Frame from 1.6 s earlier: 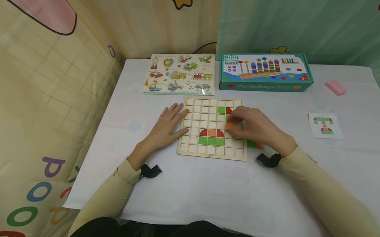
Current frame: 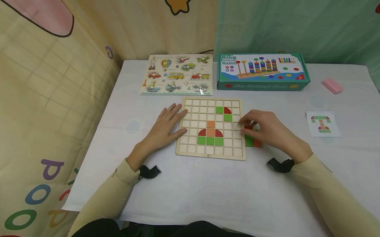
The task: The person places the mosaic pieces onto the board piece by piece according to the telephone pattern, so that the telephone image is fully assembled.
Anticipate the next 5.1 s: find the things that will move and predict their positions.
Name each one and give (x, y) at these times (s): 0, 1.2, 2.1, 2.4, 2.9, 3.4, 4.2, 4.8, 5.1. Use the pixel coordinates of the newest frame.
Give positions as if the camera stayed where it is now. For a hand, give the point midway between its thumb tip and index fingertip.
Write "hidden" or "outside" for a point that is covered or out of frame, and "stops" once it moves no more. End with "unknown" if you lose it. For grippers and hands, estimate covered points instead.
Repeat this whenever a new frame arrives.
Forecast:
orange square tile: (258, 144) (257, 144) (232, 122) (216, 118) (212, 117) stops
right hand: (240, 129) (259, 146) (231, 125) (214, 119) (211, 119) (212, 120) (214, 134) (225, 136) (245, 134)

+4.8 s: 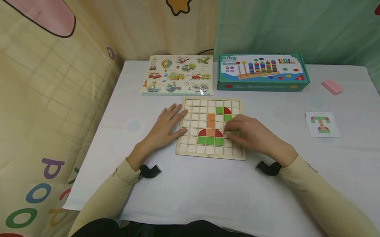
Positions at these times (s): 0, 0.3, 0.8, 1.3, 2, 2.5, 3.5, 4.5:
red quarter-circle tile: (248, 128) (248, 128) (248, 128) (249, 132) (249, 118) (227, 110) (195, 111) (195, 110)
right hand: (225, 136) (245, 134) (247, 128) (248, 132) (245, 122) (226, 112) (193, 111) (232, 116)

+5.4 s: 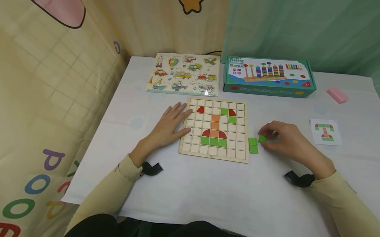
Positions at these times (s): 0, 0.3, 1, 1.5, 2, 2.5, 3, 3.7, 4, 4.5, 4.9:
green square tile: (262, 139) (244, 121) (216, 111) stops
green square tile: (253, 141) (253, 141) (253, 141) (253, 141) (253, 141) (253, 141) (253, 141) (234, 120) (217, 107) (209, 110) (208, 110)
right hand: (260, 139) (243, 123) (214, 111) (219, 112) (224, 111) (246, 131) (252, 143) (236, 119) (216, 105) (206, 108) (209, 111)

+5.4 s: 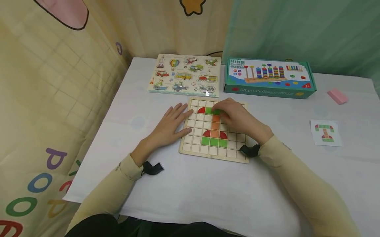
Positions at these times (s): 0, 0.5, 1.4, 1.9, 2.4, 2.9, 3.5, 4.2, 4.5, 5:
green square tile: (254, 151) (254, 151) (253, 151) (246, 132) (237, 127) (210, 115) (200, 116) stops
right hand: (216, 112) (245, 124) (254, 154) (246, 134) (236, 128) (208, 117) (198, 117) stops

